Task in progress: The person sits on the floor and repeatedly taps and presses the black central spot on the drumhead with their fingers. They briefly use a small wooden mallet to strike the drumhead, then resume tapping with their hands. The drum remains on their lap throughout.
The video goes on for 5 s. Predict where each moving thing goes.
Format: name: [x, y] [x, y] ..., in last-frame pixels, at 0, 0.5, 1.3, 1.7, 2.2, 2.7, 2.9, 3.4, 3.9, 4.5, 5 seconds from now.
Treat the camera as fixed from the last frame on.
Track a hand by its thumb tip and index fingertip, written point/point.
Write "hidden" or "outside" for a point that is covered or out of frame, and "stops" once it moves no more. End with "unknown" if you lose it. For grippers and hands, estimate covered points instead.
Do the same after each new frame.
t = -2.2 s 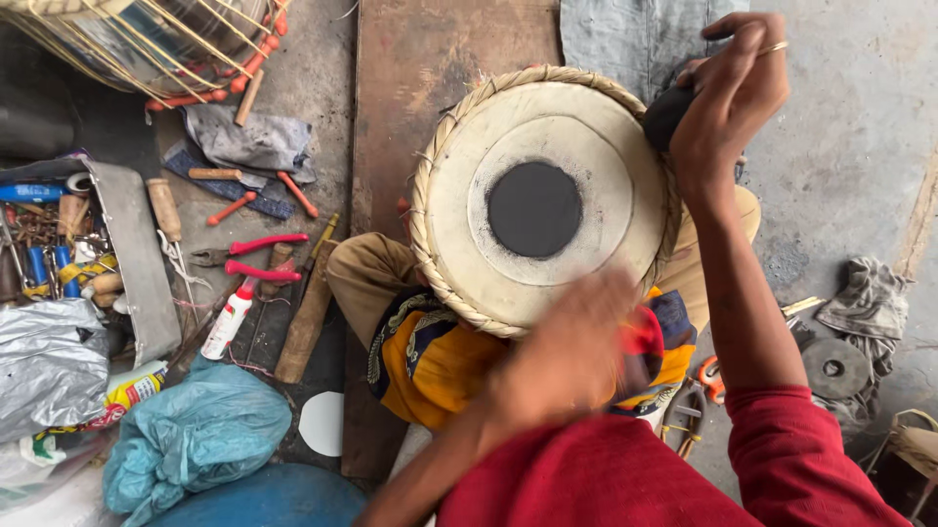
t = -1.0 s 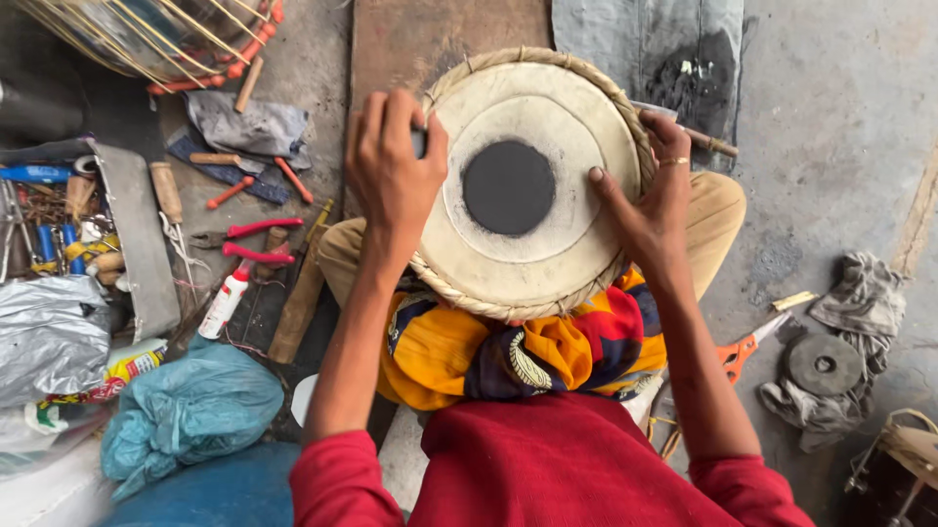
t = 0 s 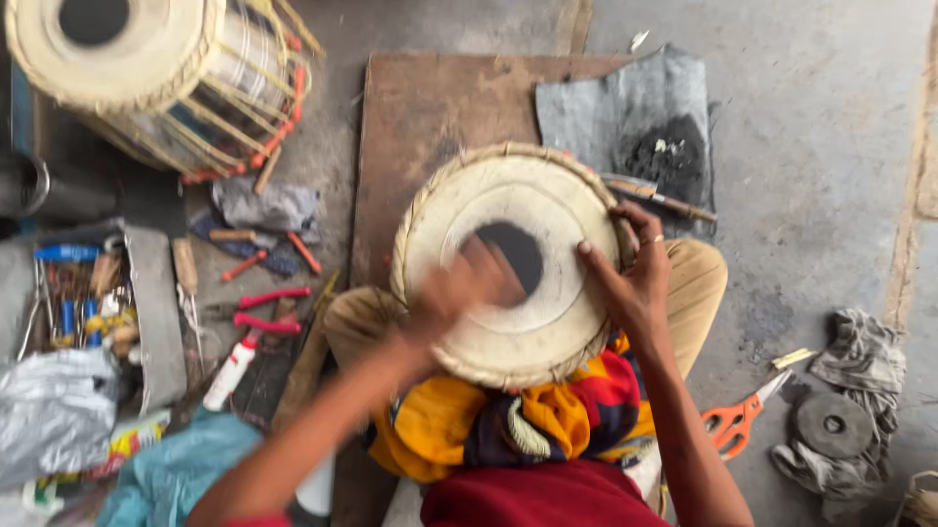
left hand: [484, 270]/[470, 257] [456, 233]/[446, 224] [520, 300]/[516, 287] [521, 307]/[517, 294] [457, 228]/[449, 217] [533, 314]/[533, 301] [450, 213]/[443, 202] [513, 273]/[512, 260] [517, 259]/[517, 247] [515, 236]/[514, 221] [555, 280]/[559, 266]
right hand: [583, 246]/[614, 211] [583, 246]/[616, 212] [582, 255]/[617, 225] [584, 256]/[618, 229] [585, 255]/[620, 229] [580, 256]/[616, 235] [580, 258]/[617, 238] [586, 259]/[620, 240] [586, 257]/[622, 236] [583, 258]/[619, 239] [585, 262]/[620, 246]

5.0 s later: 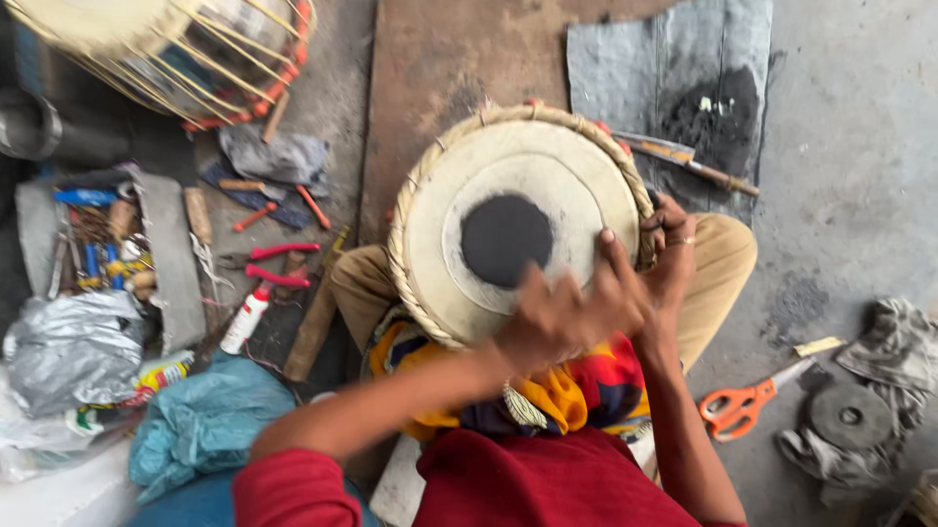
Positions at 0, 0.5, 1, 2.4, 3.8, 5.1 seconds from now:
tabla drum with cream head and dark body: [520, 234] [519, 237] [521, 240] [520, 235] [524, 226] [555, 253]
left hand: [570, 253]/[575, 240] [494, 157]/[492, 141] [543, 181]/[544, 164] [500, 140]/[501, 120] [484, 290]/[451, 265] [494, 153]/[502, 124]
right hand: [604, 237]/[645, 221] [610, 240]/[645, 220] [635, 236]/[655, 224] [663, 241]/[667, 231] [531, 298]/[539, 259] [538, 298]/[544, 284]

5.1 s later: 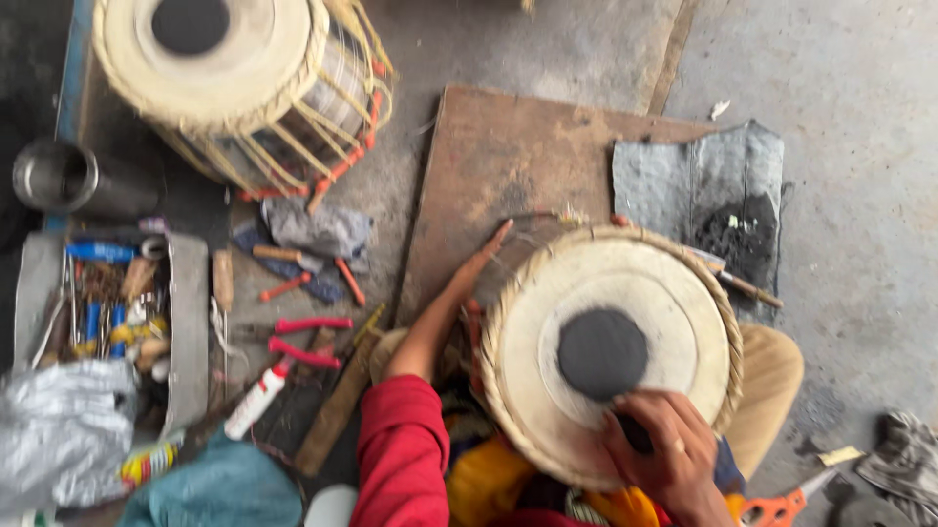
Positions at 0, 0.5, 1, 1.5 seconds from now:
tabla drum with cream head and dark body: [605, 353] [609, 354] [613, 345] [618, 334]
smooth black polishing stone: [635, 430] [629, 421] [630, 388] [614, 362]
left hand: [529, 242]/[540, 217] [503, 226]/[503, 220] [125, 270]/[106, 276] [433, 331]/[421, 309]
right hand: [610, 407]/[628, 398] [599, 401]/[621, 390] [596, 372]/[620, 359] [585, 342]/[600, 316]

